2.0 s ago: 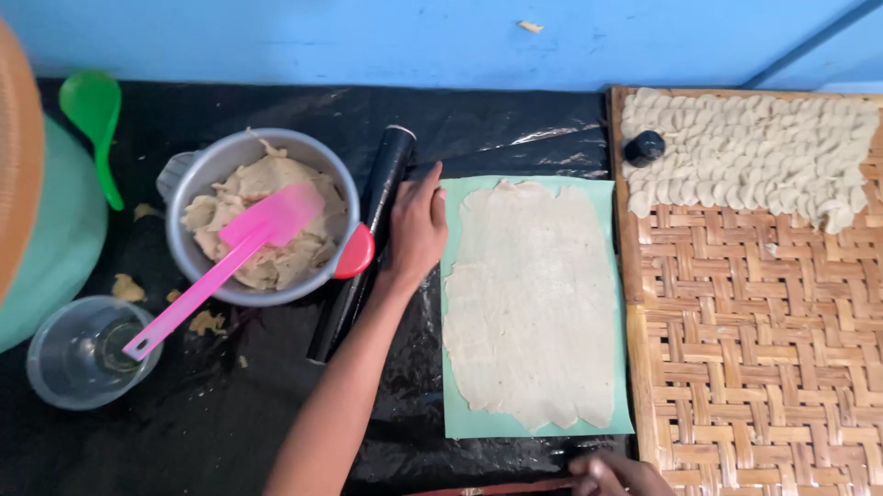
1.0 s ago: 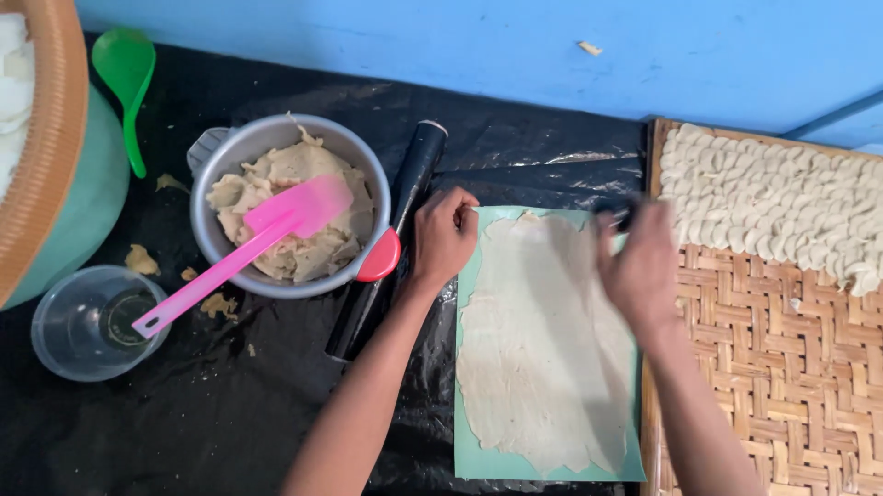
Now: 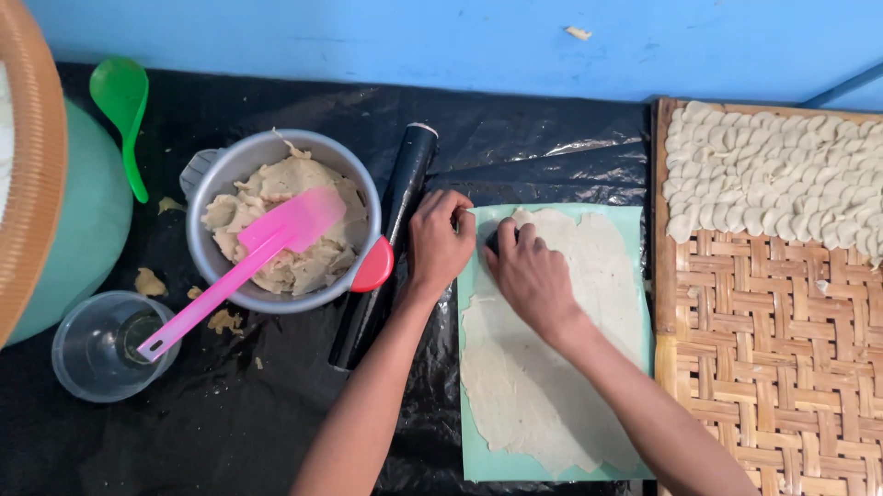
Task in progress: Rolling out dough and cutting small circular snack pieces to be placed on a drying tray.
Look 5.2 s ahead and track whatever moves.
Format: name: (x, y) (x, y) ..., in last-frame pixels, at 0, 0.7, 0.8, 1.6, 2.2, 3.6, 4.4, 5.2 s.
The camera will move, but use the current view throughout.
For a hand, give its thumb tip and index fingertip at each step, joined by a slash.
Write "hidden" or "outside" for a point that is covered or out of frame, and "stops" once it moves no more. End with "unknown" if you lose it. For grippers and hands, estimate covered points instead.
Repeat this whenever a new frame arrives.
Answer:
small black round cutter: (498, 241) (534, 238) (534, 237) (576, 243) (563, 239) (596, 241) (489, 271) (524, 271)
right hand: (488, 249)/(516, 233) (526, 253)/(548, 219) (521, 252)/(546, 230) (558, 249)/(593, 229) (549, 241)/(581, 239) (580, 241)/(617, 238) (478, 278)/(508, 266) (509, 280)/(540, 263)

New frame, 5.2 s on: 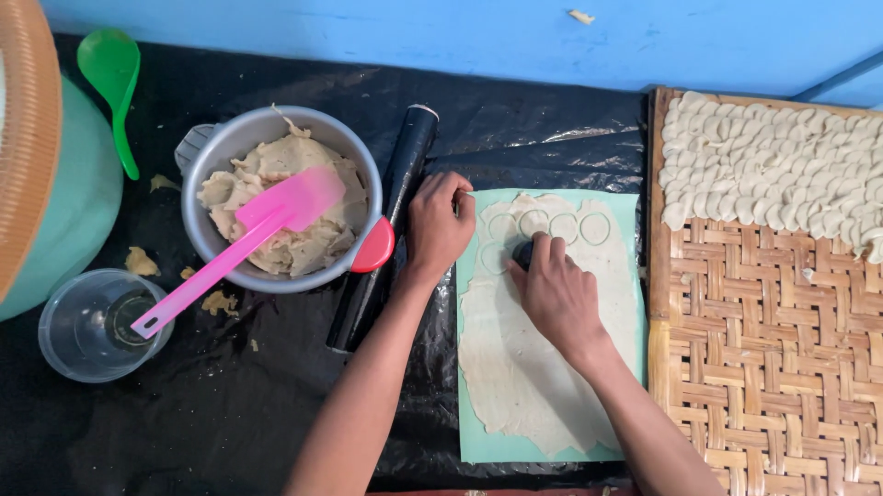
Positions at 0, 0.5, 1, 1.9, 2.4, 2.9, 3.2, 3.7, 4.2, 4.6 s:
small black round cutter: (524, 254) (521, 256) (559, 258) (601, 267) (589, 261) (670, 290) (611, 287) (478, 265) (479, 267) (517, 269)
green sheet with rolled-out dough: (550, 324) (548, 325) (550, 326) (555, 330) (553, 326) (553, 339) (539, 309) (540, 301) stops
left hand: (462, 192)/(464, 191) (461, 193)/(464, 192) (462, 193)/(465, 193) (463, 195)/(467, 196) (460, 194)/(466, 196) (480, 213)/(480, 204) (468, 179)/(470, 171) (456, 174)/(469, 160) stops
right hand: (507, 262)/(538, 247) (511, 264)/(542, 252) (542, 265)/(576, 250) (584, 276)/(617, 251) (574, 265)/(606, 260) (660, 285)/(683, 278) (598, 286)/(622, 274) (461, 277)/(489, 257) (466, 275)/(495, 259) (501, 281)/(529, 254)

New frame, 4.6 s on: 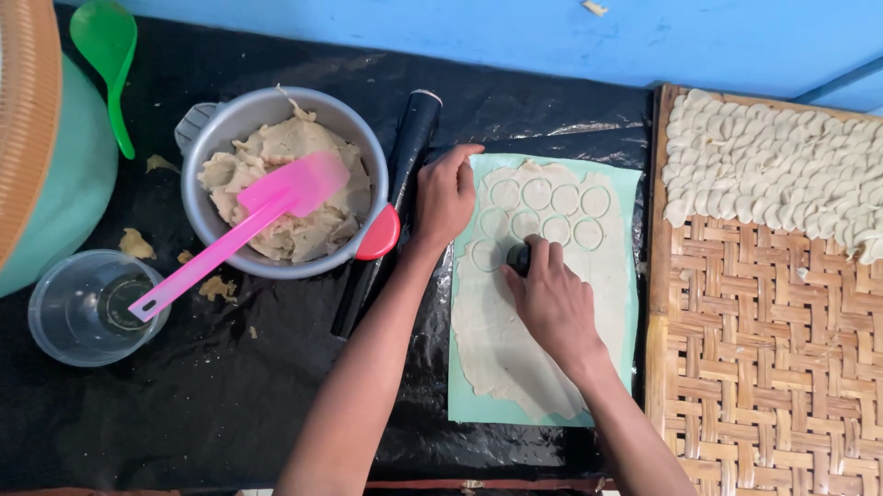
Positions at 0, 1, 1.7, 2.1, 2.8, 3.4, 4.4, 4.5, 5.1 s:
small black round cutter: (520, 258) (559, 263) (546, 259) (592, 277) (577, 268) (620, 268) (529, 466) (519, 479) (525, 342)
green sheet with rolled-out dough: (545, 288) (544, 291) (544, 294) (546, 297) (545, 299) (544, 303) (539, 302) (542, 301) (545, 260)
right hand: (504, 268)/(533, 243) (542, 272)/(574, 250) (533, 266)/(565, 256) (576, 284)/(610, 261) (557, 270)/(591, 270) (602, 273)/(638, 258) (518, 471)/(531, 439) outside/(529, 464) (505, 349)/(539, 329)

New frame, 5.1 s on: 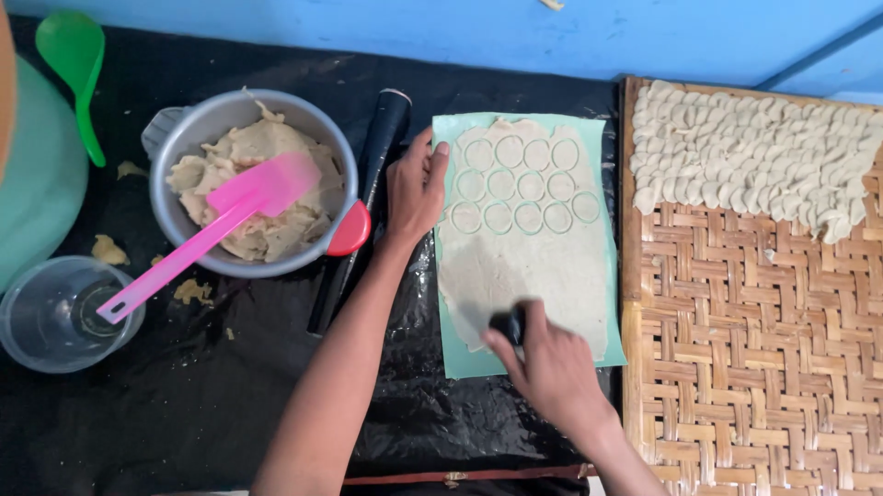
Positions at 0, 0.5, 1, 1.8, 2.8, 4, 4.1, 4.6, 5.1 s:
small black round cutter: (509, 325) (455, 239) (465, 242) (491, 243) (523, 242) (560, 244) (561, 242) (605, 254) (591, 235)
left hand: (444, 145)/(442, 128) (441, 141)/(439, 127) (445, 141)/(441, 124) (452, 145)/(447, 130) (453, 146)/(448, 130) (440, 159)/(447, 120) (445, 164)/(450, 120) stops
right hand: (489, 333)/(523, 311) (439, 248)/(473, 233) (451, 248)/(478, 231) (477, 254)/(504, 241) (507, 244)/(540, 239) (542, 249)/(577, 244) (545, 244)/(581, 242) (587, 257)/(622, 238) (575, 237)/(607, 235)

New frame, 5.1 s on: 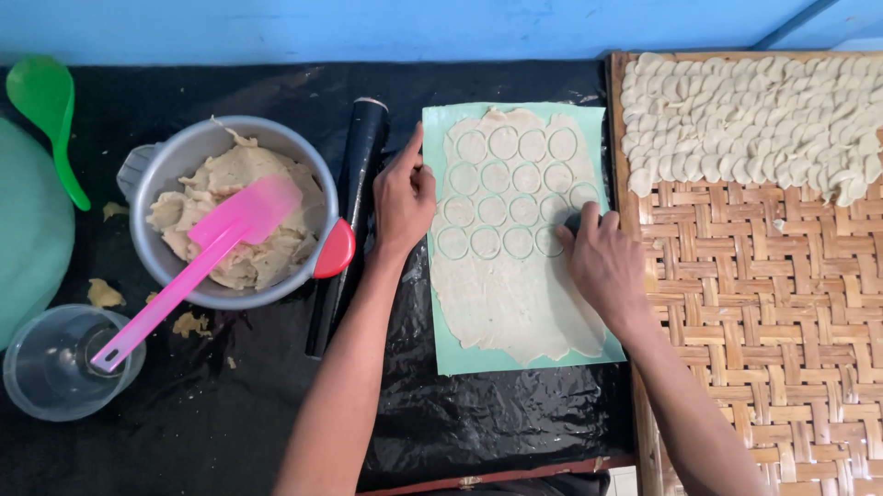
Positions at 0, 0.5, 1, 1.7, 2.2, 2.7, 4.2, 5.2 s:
small black round cutter: (575, 225) (637, 221) (456, 263) (432, 261) (466, 262) (467, 259) (540, 263) (568, 255)
green sheet with rolled-out dough: (521, 236) (509, 229) (504, 221) (505, 222) (501, 221) (505, 221) stops
left hand: (424, 169)/(420, 124) (411, 163)/(403, 124) (407, 157)/(405, 129) (408, 159)/(406, 131) (409, 159)/(405, 131) (413, 158)/(407, 128) (417, 163)/(411, 132) (417, 165)/(410, 134)
right hand: (560, 229)/(592, 223) (627, 216)/(646, 206) (442, 279)/(462, 244) (416, 273)/(446, 250) (452, 273)/(480, 253) (454, 269)/(483, 254) (524, 272)/(554, 247) (549, 261)/(583, 241)

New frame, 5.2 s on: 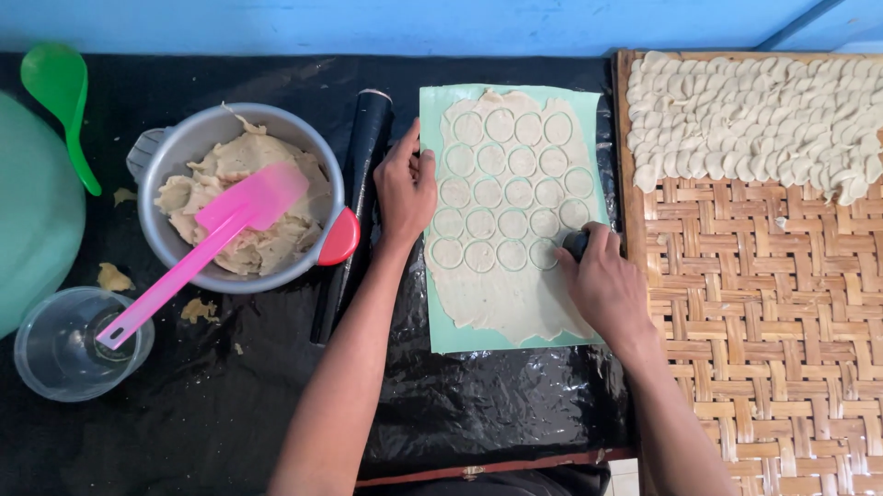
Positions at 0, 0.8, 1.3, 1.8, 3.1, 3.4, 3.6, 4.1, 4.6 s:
small black round cutter: (577, 245) (560, 336) (531, 323) (458, 256) (489, 255) (489, 255) (506, 254) (533, 258) (521, 255)
green sheet with rolled-out dough: (515, 216) (517, 216) (515, 184) stops
right hand: (557, 251)/(592, 232) (552, 340)/(563, 327) (519, 329)/(544, 306) (440, 271)/(470, 249) (472, 263)/(505, 248) (475, 265)/(505, 247) (491, 260)/(521, 245) (519, 267)/(545, 236) (505, 262)/(535, 246)

